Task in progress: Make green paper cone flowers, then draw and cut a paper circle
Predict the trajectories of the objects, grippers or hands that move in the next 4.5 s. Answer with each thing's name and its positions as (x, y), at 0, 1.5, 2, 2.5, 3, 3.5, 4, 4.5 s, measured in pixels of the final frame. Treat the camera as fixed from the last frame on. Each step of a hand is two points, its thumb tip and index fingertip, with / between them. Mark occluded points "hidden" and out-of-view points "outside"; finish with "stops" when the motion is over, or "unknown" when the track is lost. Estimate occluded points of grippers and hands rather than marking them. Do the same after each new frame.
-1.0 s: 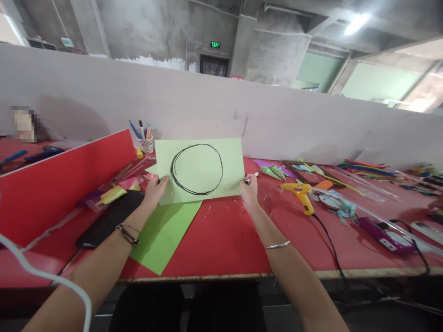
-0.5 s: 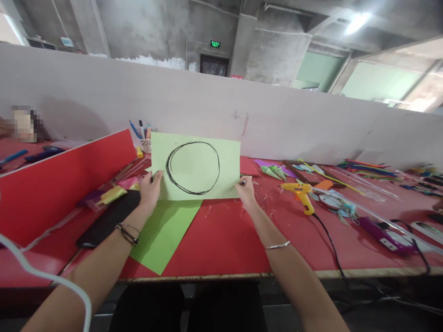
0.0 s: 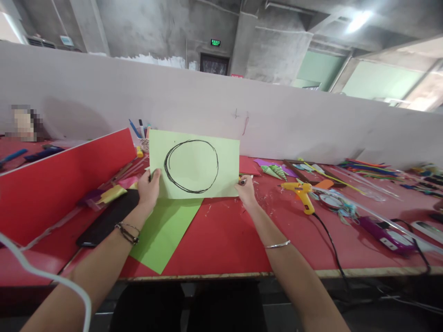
light green paper sheet with a black circle: (193, 166) (204, 177) (213, 173) (220, 196) (228, 223) stops
white marker pen: (245, 179) (256, 176) (256, 181) (256, 176) (260, 167) (239, 174) (214, 204) (224, 196)
black marker cap: (150, 177) hidden hidden (170, 194) (180, 197) hidden hidden hidden
right hand: (237, 186)/(242, 180) (251, 180)/(252, 176) (252, 179)/(256, 179) (252, 180)/(252, 177) (250, 180)/(249, 176) (236, 174)/(233, 174) (214, 190)/(220, 194) (225, 192)/(230, 193)

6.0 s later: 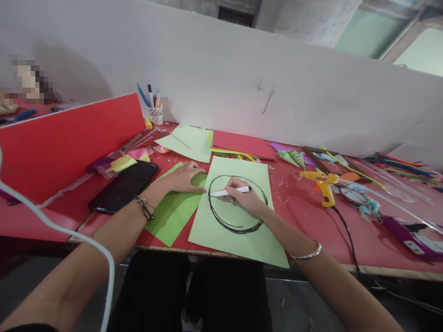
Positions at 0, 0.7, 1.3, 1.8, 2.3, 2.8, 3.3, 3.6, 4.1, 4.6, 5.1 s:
white marker pen: (230, 192) (232, 195) (234, 199) (233, 188) (231, 193) (234, 199) (236, 196) (237, 188) (271, 168) (273, 163) (268, 175)
left hand: (204, 192)/(206, 173) (205, 192)/(206, 173) (204, 192)/(206, 172) (205, 192)/(206, 172) (204, 192)/(206, 172) (204, 192)/(206, 172) (204, 192)/(206, 172) (198, 171)/(203, 158) (204, 183)/(206, 172) (201, 165)/(203, 159) (208, 180)/(205, 184)
right hand: (226, 189)/(229, 193) (227, 193)/(230, 198) (231, 194)/(233, 202) (229, 185)/(223, 187) (226, 190)/(221, 195) (229, 195)/(226, 205) (233, 186)/(229, 200) (240, 176)/(231, 188) (267, 162)/(261, 159) (276, 160)/(267, 154) (282, 162)/(257, 171)

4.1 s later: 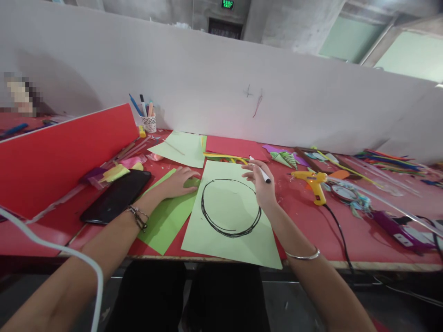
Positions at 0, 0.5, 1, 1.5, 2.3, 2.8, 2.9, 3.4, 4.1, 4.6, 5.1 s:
light green paper sheet with a black circle: (230, 208) (230, 208) (230, 208) (230, 208) (230, 208) (230, 208) (230, 208) (220, 206) (218, 172) (177, 144) (169, 140)
white marker pen: (261, 171) (263, 166) (254, 179) (256, 200) (221, 235) (221, 235) (222, 214) (175, 179) hidden hidden hidden
black marker cap: hidden hidden (194, 184) (205, 201) (189, 236) (188, 234) (191, 218) hidden hidden hidden hidden
left hand: (197, 189)/(200, 177) (194, 172)/(196, 165) (199, 186)/(198, 190) (213, 208)/(209, 208) (210, 235)/(197, 241) (211, 223)/(205, 241) (206, 215)/(205, 222) (167, 193)/(175, 186) (196, 173)/(197, 172) (171, 162)/(170, 163) (170, 159)/(170, 165)
right hand: (257, 166)/(251, 163) (265, 163)/(256, 158) (265, 166)/(244, 175) (266, 179)/(243, 200) (228, 244)/(239, 235) (223, 244)/(234, 236) (233, 219)/(235, 214) (254, 199)/(254, 185) (269, 153)/(265, 147) unknown

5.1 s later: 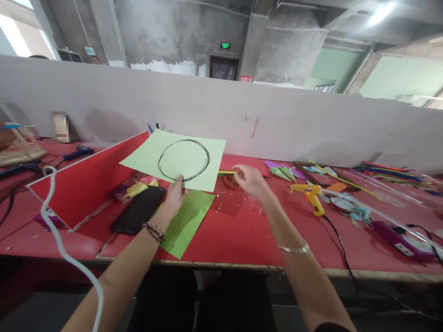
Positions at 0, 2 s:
right hand: (240, 179)/(235, 174) (227, 181)/(232, 182)

